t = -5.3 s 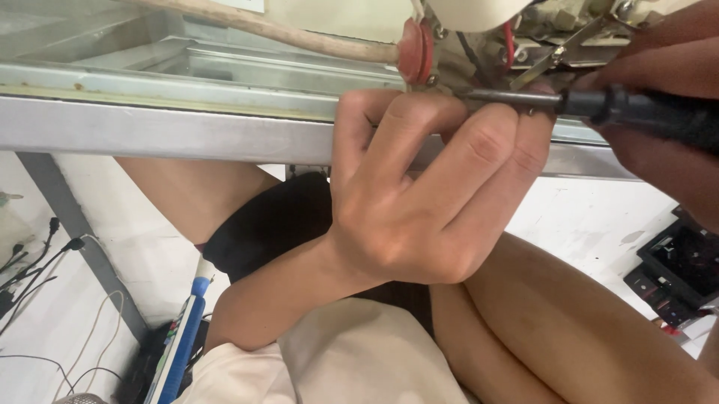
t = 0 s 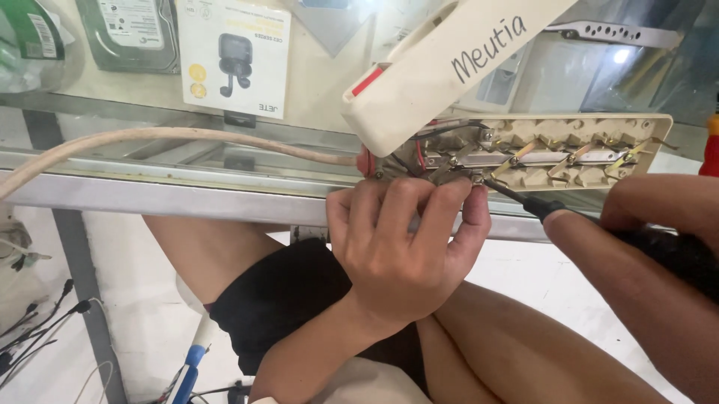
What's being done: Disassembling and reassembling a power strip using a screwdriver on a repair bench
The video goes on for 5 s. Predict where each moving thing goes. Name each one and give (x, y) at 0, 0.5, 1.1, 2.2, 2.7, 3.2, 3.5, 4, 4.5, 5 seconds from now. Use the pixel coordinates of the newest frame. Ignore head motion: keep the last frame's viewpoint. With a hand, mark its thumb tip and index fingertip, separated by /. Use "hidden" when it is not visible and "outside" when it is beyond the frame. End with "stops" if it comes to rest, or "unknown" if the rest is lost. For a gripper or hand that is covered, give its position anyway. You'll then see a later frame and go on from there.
black screwdriver: hidden hidden (609, 203) (609, 163) (607, 156) (644, 168) (660, 177) (676, 192) (678, 203) (692, 196)
small brass terminal with screw: (476, 178) (476, 178) (476, 178) (475, 191) (470, 194) hidden hidden hidden hidden hidden
open power strip base with wiring: (522, 151) (522, 151) (518, 151) (509, 152) (501, 154) (502, 153) (487, 153) (492, 153) (488, 151) (487, 148)
left hand: (467, 178)/(465, 192) (467, 180)/(459, 188) (480, 193)/(464, 188) (461, 192)/(461, 190) (441, 184)/(456, 191) (478, 224)/(455, 210) (536, 250)/(467, 201) (491, 180)/(492, 184) (464, 174)/(476, 216) (466, 163)/(474, 211)

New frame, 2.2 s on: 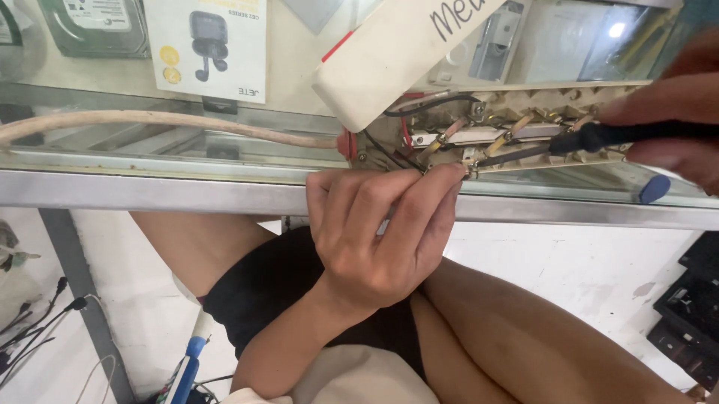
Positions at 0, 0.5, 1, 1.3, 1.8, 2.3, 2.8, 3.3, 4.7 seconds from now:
black screwdriver: (612, 136) (610, 129) (645, 139) (654, 148) (667, 165) (668, 176) (681, 167) (704, 168) (683, 59)
open power strip base with wiring: (506, 129) (497, 131) (496, 130) (480, 131) (483, 131) (480, 129) (478, 126) (510, 125) (513, 133)
left hand: (454, 173)/(454, 170) (432, 165)/(449, 172) (474, 208)/(448, 193) (537, 233)/(461, 182) (487, 158)/(488, 162) (457, 153)/(472, 199) (459, 141)/(469, 193) (661, 222)/(620, 85) unknown
right hand: (632, 146)/(600, 102) (638, 136)/(609, 101) (660, 162)/(640, 104) (674, 170)/(656, 123) (703, 186)/(686, 134) (708, 197)/(691, 150) outside/(704, 145) outside (634, 6)/outside

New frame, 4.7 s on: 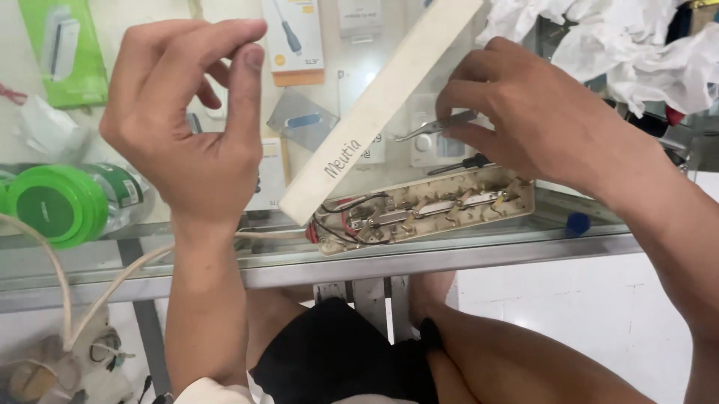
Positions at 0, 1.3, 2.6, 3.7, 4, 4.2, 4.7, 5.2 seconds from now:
black screwdriver: (477, 162) (477, 162) (477, 162) (477, 162) (477, 162) (477, 162) (576, 135) (531, 212)
metal tweezers: (444, 123) hidden (494, 227) (492, 112) (513, 104) (505, 101) stops
small brass terminal with screw: hidden hidden hidden (393, 180) (386, 164) (379, 160) (386, 181) (410, 213)
left hand: (240, 36)/(253, 27) (261, 71)/(260, 74) (333, 139)/(342, 151) (373, 162)/(384, 174) (369, 156)/(377, 164) (363, 154)/(368, 164) (374, 179)/(376, 178) (403, 213)/(403, 210)
right hand: (448, 134)/(451, 125) (422, 246)/(402, 235) (518, 227)/(518, 209) (499, 119)/(497, 98) (529, 120)/(520, 101) (549, 150)/(523, 128) (606, 180)/(595, 128) (534, 268)/(500, 232)

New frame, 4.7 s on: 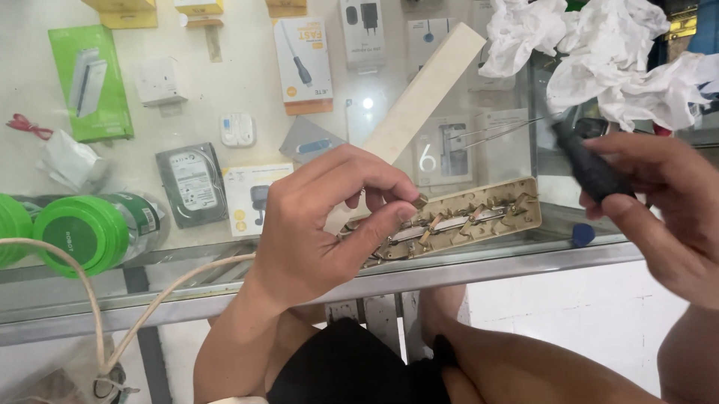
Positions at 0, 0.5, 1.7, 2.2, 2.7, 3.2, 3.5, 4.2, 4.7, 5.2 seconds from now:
black screwdriver: (579, 155) (546, 225) (544, 258) (529, 243) (524, 242) (514, 219) (508, 213) (497, 197) (522, 222) (518, 225)
small brass terminal with screw: (419, 202) (440, 230) (461, 250) (449, 256) (449, 261) (459, 250) (456, 249) (448, 249) (448, 241) (446, 239)
left hand: (410, 201)/(410, 200) (432, 230)/(433, 228) (444, 260)/(453, 246) (432, 257)/(441, 264) (436, 258)/(448, 266) (440, 255)/(454, 255) (444, 257)/(453, 253) (446, 254)/(448, 241) (434, 235)/(441, 247) (442, 243)/(445, 249)
right hand: (609, 194)/(594, 148) (554, 276)/(519, 244) (458, 255)/(469, 246) (449, 264)/(455, 246) (447, 270)/(448, 253) (446, 260)/(450, 246) (442, 262)/(448, 245) (451, 249)/(444, 245) (452, 255)/(452, 233) (449, 252)/(455, 245)

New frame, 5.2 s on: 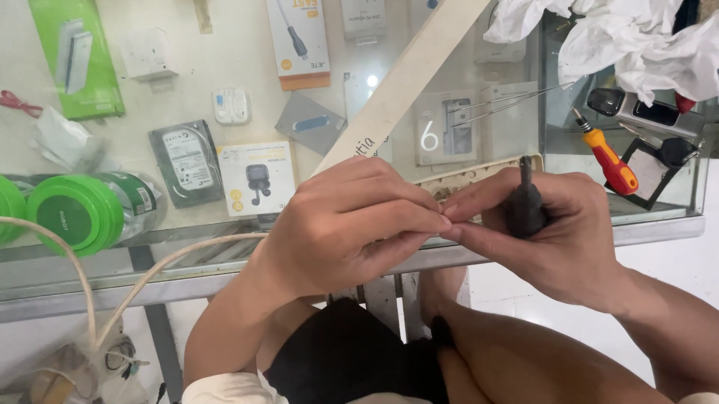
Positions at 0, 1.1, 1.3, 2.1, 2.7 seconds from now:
black screwdriver: (525, 202) (495, 213) (478, 224) (449, 232) (438, 230)
small brass terminal with screw: (445, 217) (427, 237) (412, 238) (396, 233) (392, 235)
open power strip base with wiring: (440, 192) (416, 209) (417, 207) (409, 204) (413, 203)
left hand: (440, 220)/(443, 227) (356, 232)/(370, 242) (357, 237)/(372, 246) (355, 242)/(371, 244) (368, 235)/(375, 246)
right hand: (448, 231)/(455, 223) (431, 240)/(436, 235) (420, 243)/(421, 234) (406, 234)/(402, 227) (404, 235)/(396, 228)

